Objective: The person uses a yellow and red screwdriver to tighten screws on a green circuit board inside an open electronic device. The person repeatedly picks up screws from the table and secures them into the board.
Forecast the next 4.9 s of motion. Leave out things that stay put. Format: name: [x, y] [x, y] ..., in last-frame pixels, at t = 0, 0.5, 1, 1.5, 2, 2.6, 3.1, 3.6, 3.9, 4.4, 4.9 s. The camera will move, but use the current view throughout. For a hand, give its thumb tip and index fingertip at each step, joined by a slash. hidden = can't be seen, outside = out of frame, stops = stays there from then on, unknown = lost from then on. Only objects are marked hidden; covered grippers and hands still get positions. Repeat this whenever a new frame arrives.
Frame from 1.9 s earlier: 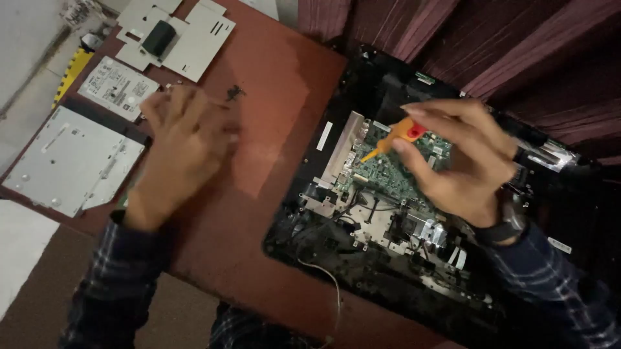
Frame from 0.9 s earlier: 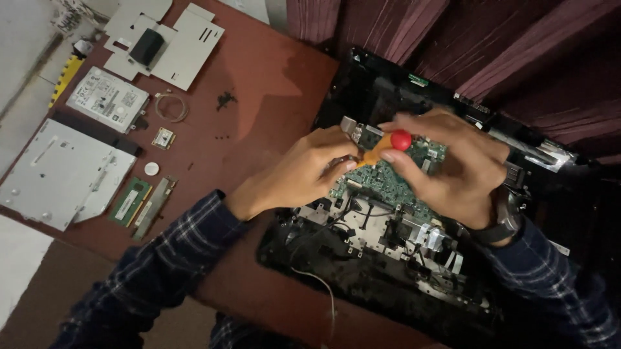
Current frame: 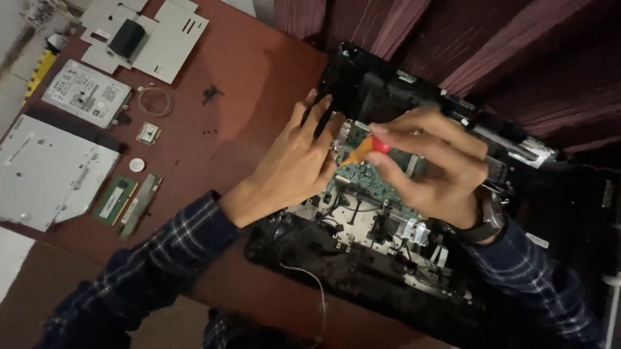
yellow and red screwdriver: [364, 150] [365, 157] [379, 147] [377, 141] [372, 141] [373, 140] [368, 142] [369, 140] [375, 144] stops
open black computer with green circuit board: [406, 199] [404, 201] [410, 189] [401, 180] stops
left hand: [334, 152]/[338, 116] [332, 158]/[339, 118] [385, 162]/[386, 161] [370, 155]/[379, 140] [367, 152]/[381, 142] [365, 151]/[381, 139] [371, 163]/[369, 146] [363, 153]/[375, 139] [370, 164]/[372, 146] [371, 157]/[372, 143] [373, 161]/[372, 136]
right hand: [365, 154]/[379, 135] [370, 173]/[381, 146] [386, 156]/[389, 129] [403, 145]/[393, 127] [393, 157]/[390, 139] [383, 145]/[383, 128] [379, 149]/[383, 129] [391, 144]/[386, 129] [379, 155]/[393, 142] [383, 156]/[391, 142] [378, 154]/[386, 146]

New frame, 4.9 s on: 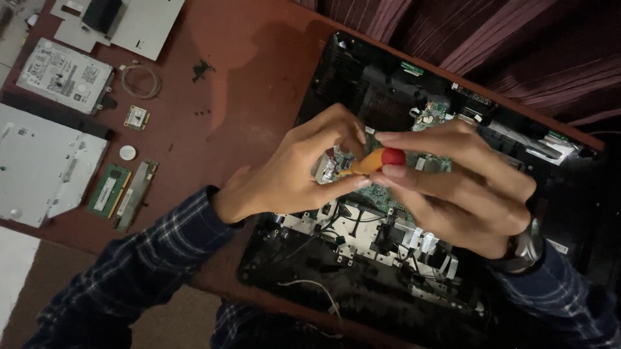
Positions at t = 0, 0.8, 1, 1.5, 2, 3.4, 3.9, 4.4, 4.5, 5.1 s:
left hand: [370, 180]/[369, 152] [360, 176]/[368, 164] [369, 181]/[362, 163] [367, 182]/[357, 164] [369, 181]/[359, 161] [360, 175]/[365, 161] [358, 172]/[366, 163] [356, 173]/[367, 161] [359, 177]/[366, 160] [367, 175]/[365, 155]
right hand: [375, 177]/[385, 172] [392, 180]/[380, 164] [372, 180]/[384, 170] [365, 188]/[384, 178] [362, 185]/[381, 178] [401, 164]/[386, 159] [392, 172]/[389, 167] [390, 172]/[390, 163] [388, 168]/[387, 162] [391, 174]/[388, 154]

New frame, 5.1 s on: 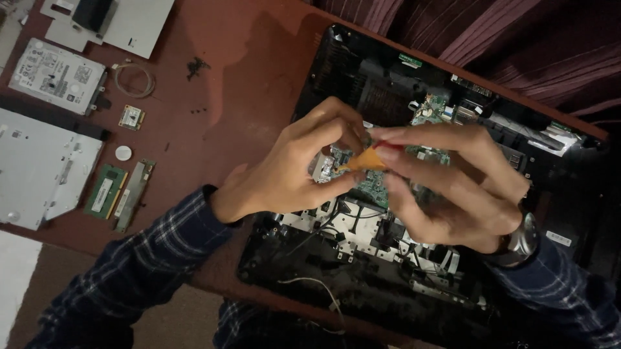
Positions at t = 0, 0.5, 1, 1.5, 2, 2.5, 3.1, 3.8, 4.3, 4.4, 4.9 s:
yellow and red screwdriver: [366, 160] [368, 158] [370, 152] [375, 150] [403, 139] [400, 139] [403, 141] [397, 141] [390, 137] stops
left hand: [366, 173]/[363, 153] [325, 177]/[328, 164] [334, 173]/[325, 164] [336, 169]/[330, 157] [323, 167]/[329, 160] [336, 163]/[337, 155] [265, 87]/[258, 88] [205, 93]/[213, 86] [209, 104]/[213, 95] [207, 107]/[211, 99] [212, 115]/[208, 99]
right hand: [389, 172]/[386, 151] [369, 178]/[379, 159] [383, 162]/[386, 145] [386, 156]/[399, 139] [417, 149]/[431, 121] [415, 147]/[433, 123] [413, 141]/[432, 125] [406, 142]/[423, 125] [403, 143]/[420, 124] [407, 150]/[421, 124] [400, 147]/[417, 129]

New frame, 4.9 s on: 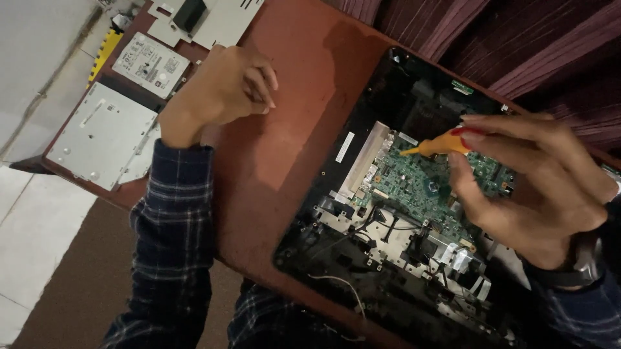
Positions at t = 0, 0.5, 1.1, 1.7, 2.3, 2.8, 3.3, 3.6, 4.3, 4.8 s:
yellow and red screwdriver: [439, 145] [430, 140] [425, 145] [425, 146] [406, 148] [409, 153] [416, 146] [410, 146] [399, 156] [411, 150]
left hand: [272, 113]/[271, 99] [323, 106]/[324, 86] [374, 175]/[380, 152] [374, 175]/[381, 158] [371, 182]/[387, 148] [392, 169]/[415, 149] [409, 164]/[423, 147] [415, 168]/[413, 147] [401, 174]/[413, 148] [401, 164]/[403, 155]
right hand: [447, 158]/[467, 143] [443, 153]/[466, 131] [436, 157]/[456, 135] [436, 158]/[457, 133] [401, 153]/[422, 140] [413, 154]/[428, 142] [427, 141]/[432, 134] [416, 153]/[430, 143] [414, 169]/[416, 149] [430, 150]/[422, 130]

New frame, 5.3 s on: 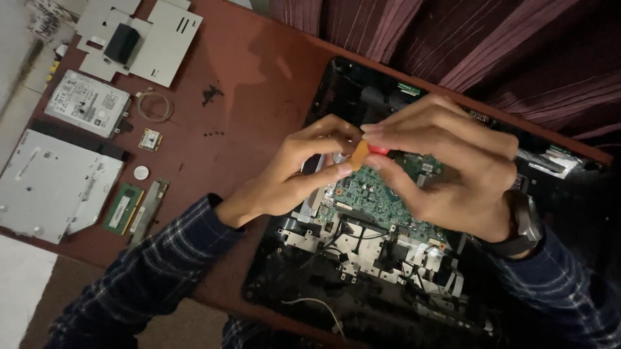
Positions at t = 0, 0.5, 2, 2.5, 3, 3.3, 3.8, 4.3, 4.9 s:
left hand: [352, 169]/[368, 155] [363, 183]/[354, 157] [356, 173]/[350, 158] [359, 175]/[352, 159] [360, 175]/[353, 160] [356, 177]/[358, 147] [359, 177]/[358, 154] [360, 178]/[349, 159] [361, 177]/[350, 156]
right hand: [361, 159]/[373, 136] [354, 172]/[375, 138] [367, 161]/[360, 151] [374, 155]/[362, 149] [369, 159]/[366, 144] [360, 162]/[361, 155] [362, 164]/[365, 156] [359, 164]/[370, 137] [359, 155]/[365, 150]

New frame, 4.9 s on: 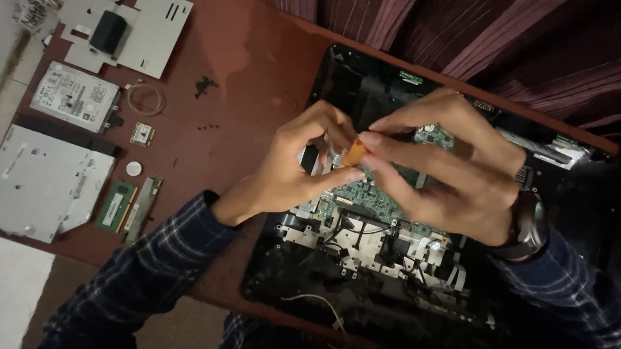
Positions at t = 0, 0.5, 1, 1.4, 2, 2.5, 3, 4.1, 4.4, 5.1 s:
yellow and red screwdriver: [355, 153] [357, 151] [360, 149] [357, 155] [353, 150] [384, 126] [429, 103] [413, 99] stops
small black screw: hidden hidden hidden hidden hidden hidden [356, 144] hidden hidden [208, 124]
left hand: [362, 174]/[350, 153] [362, 170]/[352, 152] [362, 171]/[355, 151] [361, 175]/[357, 150] [359, 169]/[348, 150] [339, 167]/[345, 132] [350, 159]/[354, 143] [204, 108]/[205, 102] [209, 107]/[201, 106] [204, 124]/[202, 112]
right hand: [360, 152]/[366, 147] [367, 155]/[365, 142] [357, 161]/[377, 152] [371, 155]/[366, 149] [354, 162]/[361, 142] [389, 132]/[414, 96] [443, 100]/[494, 51] [422, 96]/[458, 56] [423, 96]/[460, 58] [420, 101]/[446, 56]

